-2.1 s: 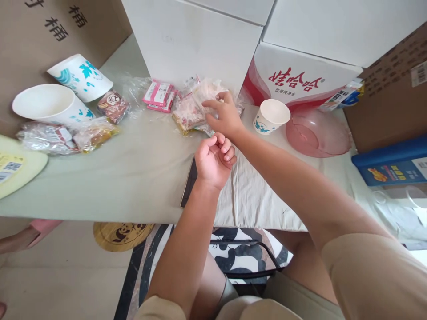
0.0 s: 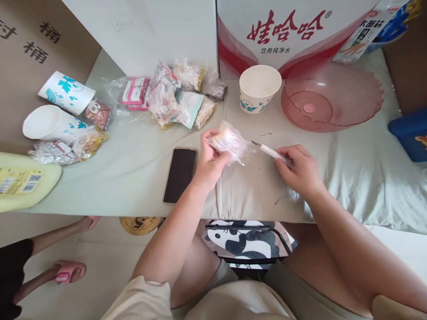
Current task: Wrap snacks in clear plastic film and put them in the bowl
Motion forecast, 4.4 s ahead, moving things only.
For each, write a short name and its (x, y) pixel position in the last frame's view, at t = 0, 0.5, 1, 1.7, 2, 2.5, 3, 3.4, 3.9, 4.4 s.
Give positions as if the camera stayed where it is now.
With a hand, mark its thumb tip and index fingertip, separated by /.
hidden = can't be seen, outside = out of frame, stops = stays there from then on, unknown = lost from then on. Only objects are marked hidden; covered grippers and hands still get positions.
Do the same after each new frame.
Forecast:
pink translucent plastic bowl: (331, 97) (331, 97) (331, 97) (331, 97) (331, 97) (331, 97) (331, 97) (330, 95) (291, 108) (294, 111)
white utility knife: (272, 153) (276, 147) (288, 150) stops
white paper cup with teal leaves: (259, 89) (259, 89) (259, 89) (259, 89) (259, 89) (259, 89) (259, 89) (259, 89) (232, 86) (247, 81)
orange snack packet with barcode: (225, 142) (243, 160) (253, 163) (265, 173) (265, 164) (256, 163) (255, 168) (253, 167) (254, 167) (252, 174)
clear plastic film sheet: (232, 145) (247, 160) (244, 159) (261, 177) (265, 167) (255, 168) (249, 188) (267, 186) (267, 186) (260, 189)
left hand: (231, 155)/(217, 133) (249, 170)/(245, 150) (234, 147)/(225, 147) (259, 184)/(259, 168) (236, 161)/(241, 162) (234, 163)/(234, 165) (231, 166)/(231, 162) (240, 174)/(242, 151) (241, 174)/(244, 159) (242, 162)/(242, 164)
right hand: (276, 160)/(274, 156) (278, 159)/(273, 151) (268, 168)/(261, 161) (272, 170)/(270, 157) (293, 157)/(290, 152) (285, 168)/(280, 163) (284, 176)/(278, 178) (318, 132)/(330, 115) (302, 142)/(300, 135) (265, 178)/(251, 172)

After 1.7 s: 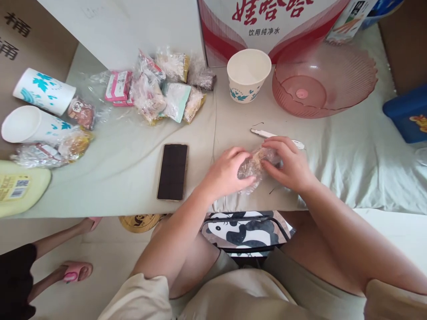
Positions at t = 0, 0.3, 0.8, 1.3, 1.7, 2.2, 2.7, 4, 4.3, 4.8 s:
pink translucent plastic bowl: (324, 80) (324, 80) (324, 80) (324, 80) (322, 78) (282, 95) (283, 97) (304, 80) stops
white paper cup with teal leaves: (248, 76) (248, 76) (248, 76) (248, 76) (248, 76) (219, 74) (232, 66) stops
orange snack packet with barcode: (257, 164) (257, 155) (247, 155) (247, 159) (245, 159) (246, 159) (244, 166) (289, 98) stops
clear plastic film sheet: (254, 169) (258, 158) (247, 159) (242, 181) (259, 177) (259, 177) (252, 180) (258, 175) (249, 178) (253, 172)
left hand: (252, 176)/(252, 160) (227, 154)/(233, 154) (224, 156)/(225, 158) (220, 159)/(221, 155) (232, 167)/(233, 143) (234, 167)/(236, 152) (234, 154)/(234, 156) (229, 149)/(229, 153) (229, 151)/(228, 153) (222, 153)/(216, 137)
right hand: (264, 160)/(262, 147) (286, 146)/(282, 141) (277, 158)/(272, 153) (277, 166)/(271, 169) (311, 119)/(322, 100) (294, 130)/(292, 123) (257, 169)/(243, 164) (301, 123)/(306, 101) (265, 161)/(271, 130) (303, 137)/(298, 139)

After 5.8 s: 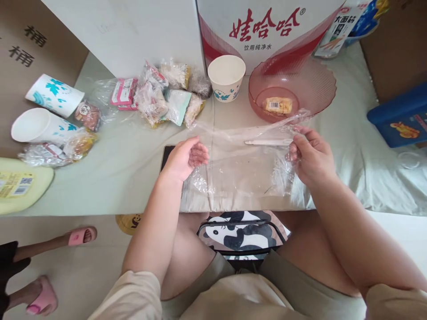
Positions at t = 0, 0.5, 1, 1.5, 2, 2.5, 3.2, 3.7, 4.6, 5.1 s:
clear plastic film sheet: (244, 160) (239, 164) (247, 159) (245, 159) (246, 156) (268, 210) (244, 161) (250, 171) (248, 161) (254, 164)
left hand: (201, 136)/(203, 150) (190, 132)/(195, 140) (205, 143)/(205, 138) (196, 130)/(194, 142) (207, 145)/(198, 129) (220, 157)/(219, 141) (247, 164)/(245, 157) (238, 159)/(233, 157) (245, 159)/(244, 156) (228, 148)/(227, 152)
right hand: (288, 134)/(291, 131) (293, 142)/(297, 131) (289, 141)/(288, 139) unknown

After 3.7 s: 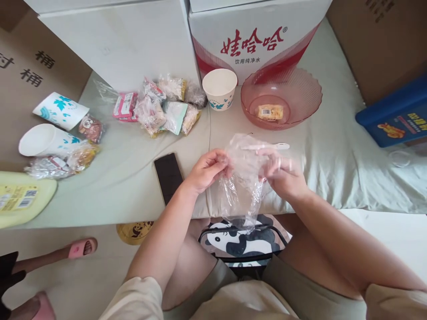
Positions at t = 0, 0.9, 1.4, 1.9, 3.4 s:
clear plastic film sheet: (246, 176) (244, 166) (250, 168) hidden hidden
left hand: (233, 164)/(229, 163) (240, 165)/(240, 161) (223, 154)/(223, 158) (234, 161)/(227, 153) (218, 163)/(220, 166)
right hand: (261, 168)/(261, 172) (257, 159)/(256, 159) (270, 153)/(269, 160) unknown

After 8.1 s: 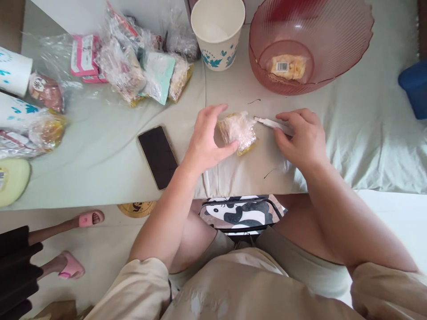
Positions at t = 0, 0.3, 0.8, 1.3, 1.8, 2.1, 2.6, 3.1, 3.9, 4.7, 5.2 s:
white utility knife: (274, 124) (284, 133) stops
yellow-edged snack packet: (237, 132) (244, 137) (245, 139) (234, 132) (240, 135) (242, 134) (240, 135) (251, 145) (263, 155) (299, 78) (303, 80)
clear plastic film sheet: (240, 132) (244, 140) (248, 138) (242, 131) (241, 134) (243, 135) (246, 132) (239, 161) (250, 149) (257, 142) (246, 132)
left hand: (239, 145)/(233, 113) (230, 136)/(234, 135) (237, 143)/(242, 134) (204, 114)/(200, 117) (216, 135)/(217, 131) (217, 136)/(218, 126) (220, 134)/(214, 136) (224, 158)/(223, 156) (243, 142)/(239, 146) (229, 134)/(224, 140) (227, 140)/(222, 134)
right hand: (275, 130)/(272, 120) (252, 151)/(250, 132) (255, 147)/(248, 137) (290, 127)/(280, 128) (274, 135)/(269, 130) (287, 130)/(279, 128) (304, 141)/(292, 145) (275, 176)/(268, 176) (267, 161)/(256, 146) (310, 86)/(300, 75) (273, 154)/(270, 142)

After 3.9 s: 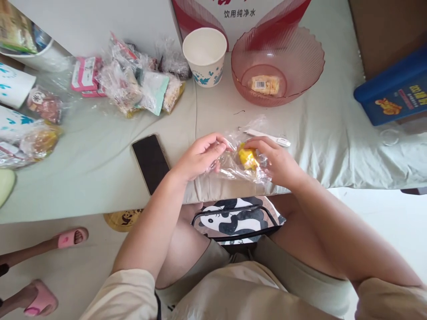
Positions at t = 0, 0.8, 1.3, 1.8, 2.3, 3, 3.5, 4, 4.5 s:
yellow-edged snack packet: (248, 158) (274, 93) stops
clear plastic film sheet: (242, 156) (243, 150) (233, 141) (227, 158) (232, 156) (239, 134) (234, 132) (234, 136) (233, 145)
left hand: (229, 146)/(227, 150) (217, 140)/(214, 145) (215, 145)/(212, 141) (190, 126)/(191, 127) (214, 179)/(216, 180) (189, 137)/(181, 138) (189, 124)/(183, 127) (187, 130)/(182, 130) (188, 133)/(186, 128)
right hand: (253, 163)/(242, 150) (284, 99)/(274, 91) (258, 157)/(255, 147) (259, 180)/(265, 182) (260, 181)/(261, 181) (284, 129)/(287, 134) (284, 126)/(277, 138) (276, 127)/(270, 130) (282, 135)/(288, 120)

